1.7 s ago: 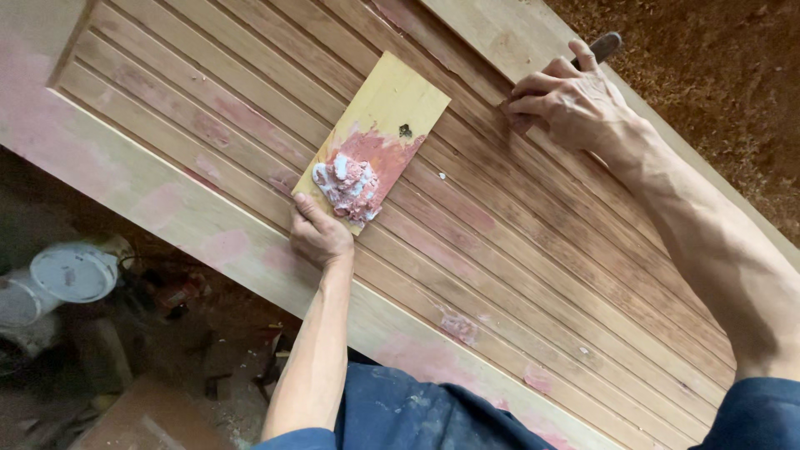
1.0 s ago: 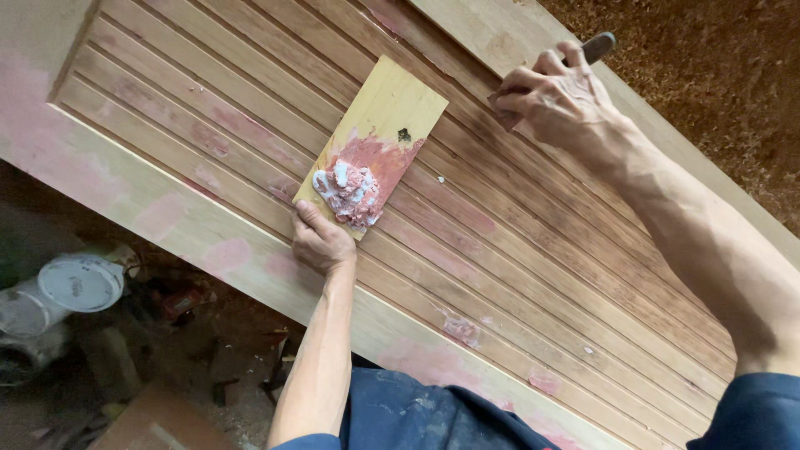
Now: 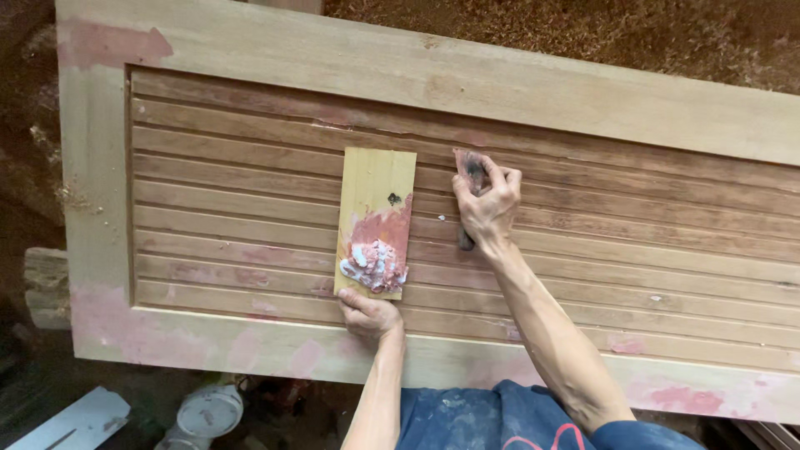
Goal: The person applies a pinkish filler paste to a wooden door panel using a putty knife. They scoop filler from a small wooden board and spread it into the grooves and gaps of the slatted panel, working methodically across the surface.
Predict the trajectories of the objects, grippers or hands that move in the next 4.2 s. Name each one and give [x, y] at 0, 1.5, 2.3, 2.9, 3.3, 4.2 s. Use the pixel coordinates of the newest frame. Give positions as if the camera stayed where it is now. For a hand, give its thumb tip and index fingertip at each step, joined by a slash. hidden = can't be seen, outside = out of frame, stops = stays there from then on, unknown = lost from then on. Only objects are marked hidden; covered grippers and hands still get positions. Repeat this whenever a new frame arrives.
putty knife with dark handle: [469, 196] [468, 172] [509, 221] [481, 152] [478, 154] [491, 174]
left hand: [342, 290]/[349, 290] [346, 289]/[357, 291] [327, 273]/[353, 272] [334, 277]/[349, 265] [333, 274]/[350, 265] [332, 270]/[346, 264]
right hand: [458, 178]/[479, 157] [451, 158]/[465, 167] [489, 205]/[497, 185] [463, 147]/[482, 155] [459, 149]/[462, 151] [462, 187]/[455, 161]

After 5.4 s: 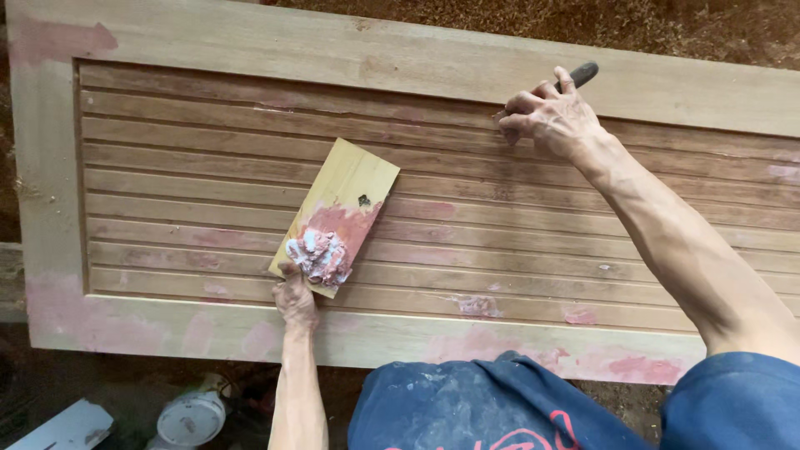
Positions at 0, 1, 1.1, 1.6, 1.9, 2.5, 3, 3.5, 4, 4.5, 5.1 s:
small wooden board with pink filler: [335, 217] [440, 203] [473, 203] [661, 232] [632, 219] [622, 215] [625, 214] [633, 216] stops
putty knife with dark handle: [546, 98] [646, 269] [664, 273] [738, 275] [756, 296] [728, 263] [724, 263] [734, 258] [738, 256] [778, 243] [757, 249]
left hand: [286, 262]/[299, 249] [395, 234]/[400, 220] [429, 235]/[429, 224] [631, 254]/[602, 251] [611, 245]/[577, 241] [594, 241]/[574, 236] [598, 242]/[578, 241] [607, 245]/[585, 246] stops
right hand: [534, 134]/[500, 126] [630, 249]/[623, 229] [654, 254]/[645, 237] [738, 281]/[741, 261] [755, 296]/[752, 281] [716, 257]/[726, 241] [719, 257]/[721, 244] [721, 255]/[731, 238] [734, 250]/[717, 245] [763, 235]/[751, 232] [755, 235]/[746, 240]

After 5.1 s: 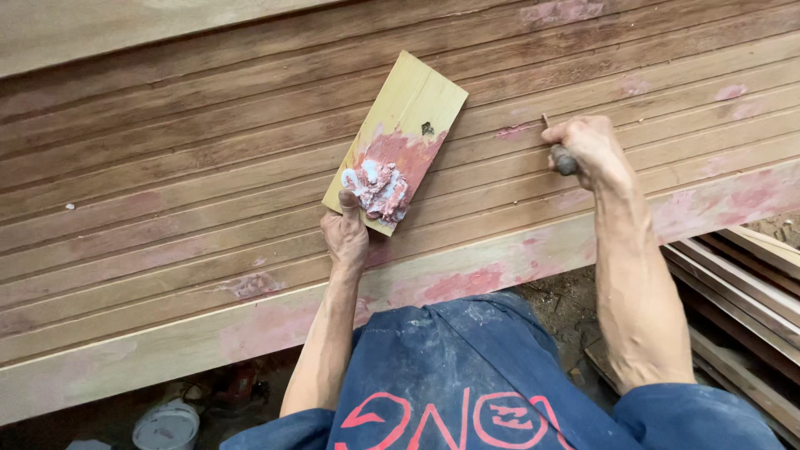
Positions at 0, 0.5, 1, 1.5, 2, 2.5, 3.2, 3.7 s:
small wooden board with pink filler: [396, 143] [392, 144] [395, 145] [398, 144] [401, 142] [461, 151] [563, 154] [630, 133]
putty knife with dark handle: [556, 146] [534, 170] [535, 172] [535, 170] [544, 136] [518, 176] [601, 193] [642, 163]
left hand: [347, 193]/[360, 187] [343, 195]/[356, 189] [347, 195]/[359, 193] [349, 196]/[362, 194] [352, 193]/[365, 191] [401, 181]/[420, 181] [516, 164]/[513, 170] [606, 151]/[589, 146]
right hand: [550, 129]/[547, 137] [519, 158]/[519, 133] [522, 162]/[527, 139] [516, 154]/[516, 135] [533, 142]/[529, 146] [506, 185]/[510, 163] [601, 192]/[611, 176] [767, 196]/[787, 221]

